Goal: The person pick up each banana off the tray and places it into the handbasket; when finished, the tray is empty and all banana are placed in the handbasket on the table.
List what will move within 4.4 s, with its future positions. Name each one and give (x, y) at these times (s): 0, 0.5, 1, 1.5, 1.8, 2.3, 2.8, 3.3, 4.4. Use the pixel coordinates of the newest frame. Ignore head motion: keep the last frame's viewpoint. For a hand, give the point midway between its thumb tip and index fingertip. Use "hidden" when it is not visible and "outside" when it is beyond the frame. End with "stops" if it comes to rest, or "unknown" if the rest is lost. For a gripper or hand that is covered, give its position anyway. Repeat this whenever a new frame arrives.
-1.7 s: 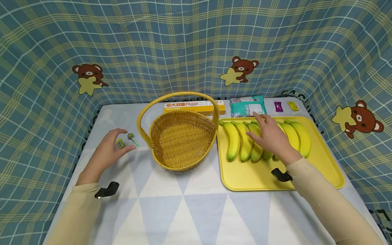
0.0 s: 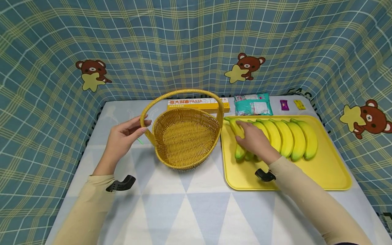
yellow banana: (239, 138) (246, 143) (241, 146) (210, 135) (194, 133) (179, 142) stops
yellow banana: (250, 152) (250, 152) (250, 152) (250, 152) (250, 152) (250, 152) (250, 152) (250, 152) (244, 139)
right hand: (235, 129) (239, 134) (231, 137) (201, 127) (186, 125) (171, 134) (170, 136) (191, 134) (242, 133)

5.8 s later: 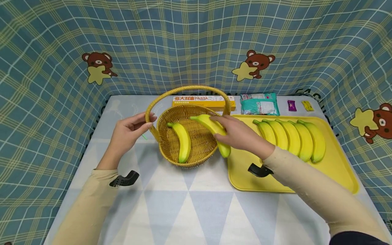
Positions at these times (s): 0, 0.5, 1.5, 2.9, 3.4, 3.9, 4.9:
yellow banana: (217, 133) (199, 133) (197, 140) stops
yellow banana: (268, 135) (268, 135) (268, 135) (267, 143) (264, 145) (224, 130) (208, 133)
right hand: (210, 127) (193, 127) (205, 135) (261, 135) (252, 137) (209, 123) (199, 127)

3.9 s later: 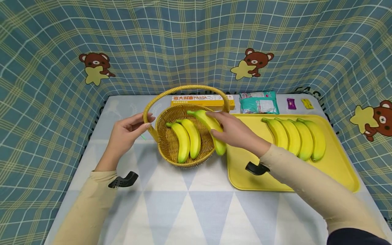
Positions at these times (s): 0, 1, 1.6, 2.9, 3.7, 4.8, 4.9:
yellow banana: (214, 129) (203, 132) (206, 134) stops
yellow banana: (281, 137) (281, 137) (281, 137) (268, 141) (200, 134) (179, 139) (179, 139)
right hand: (206, 122) (197, 126) (233, 131) (259, 133) (191, 126) (181, 132) (188, 133)

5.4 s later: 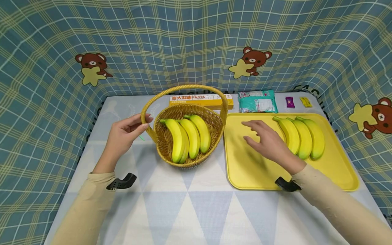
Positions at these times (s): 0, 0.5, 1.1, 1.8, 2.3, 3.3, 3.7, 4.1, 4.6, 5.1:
yellow banana: (292, 137) (292, 137) (283, 140) (254, 143) (217, 132) (188, 136) stops
right hand: (242, 130) (285, 128) (279, 132) (246, 137) (209, 125) (185, 127) (205, 128) (252, 130) (298, 129) (297, 132)

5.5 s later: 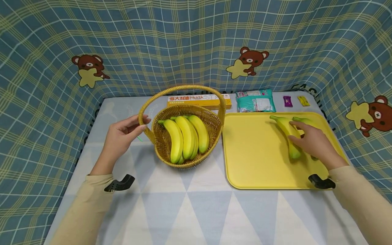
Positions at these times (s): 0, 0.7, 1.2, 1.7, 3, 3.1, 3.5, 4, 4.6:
yellow banana: (292, 137) (258, 142) (216, 132) (200, 128) (199, 134) stops
yellow banana: (308, 122) (308, 122) (308, 122) (308, 122) (308, 122) (308, 122) (316, 138) (314, 138) (295, 135)
right hand: (287, 130) (250, 135) (211, 124) (196, 122) (284, 127) (293, 126) (313, 126) (313, 126) (290, 123)

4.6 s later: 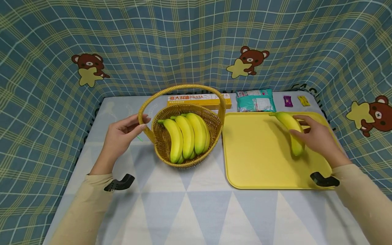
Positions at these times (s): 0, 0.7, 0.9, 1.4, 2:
yellow banana: (295, 132) (251, 139) (230, 138) (184, 133) (167, 137)
right hand: (290, 123) (242, 132) (221, 132) (174, 127) (157, 136)

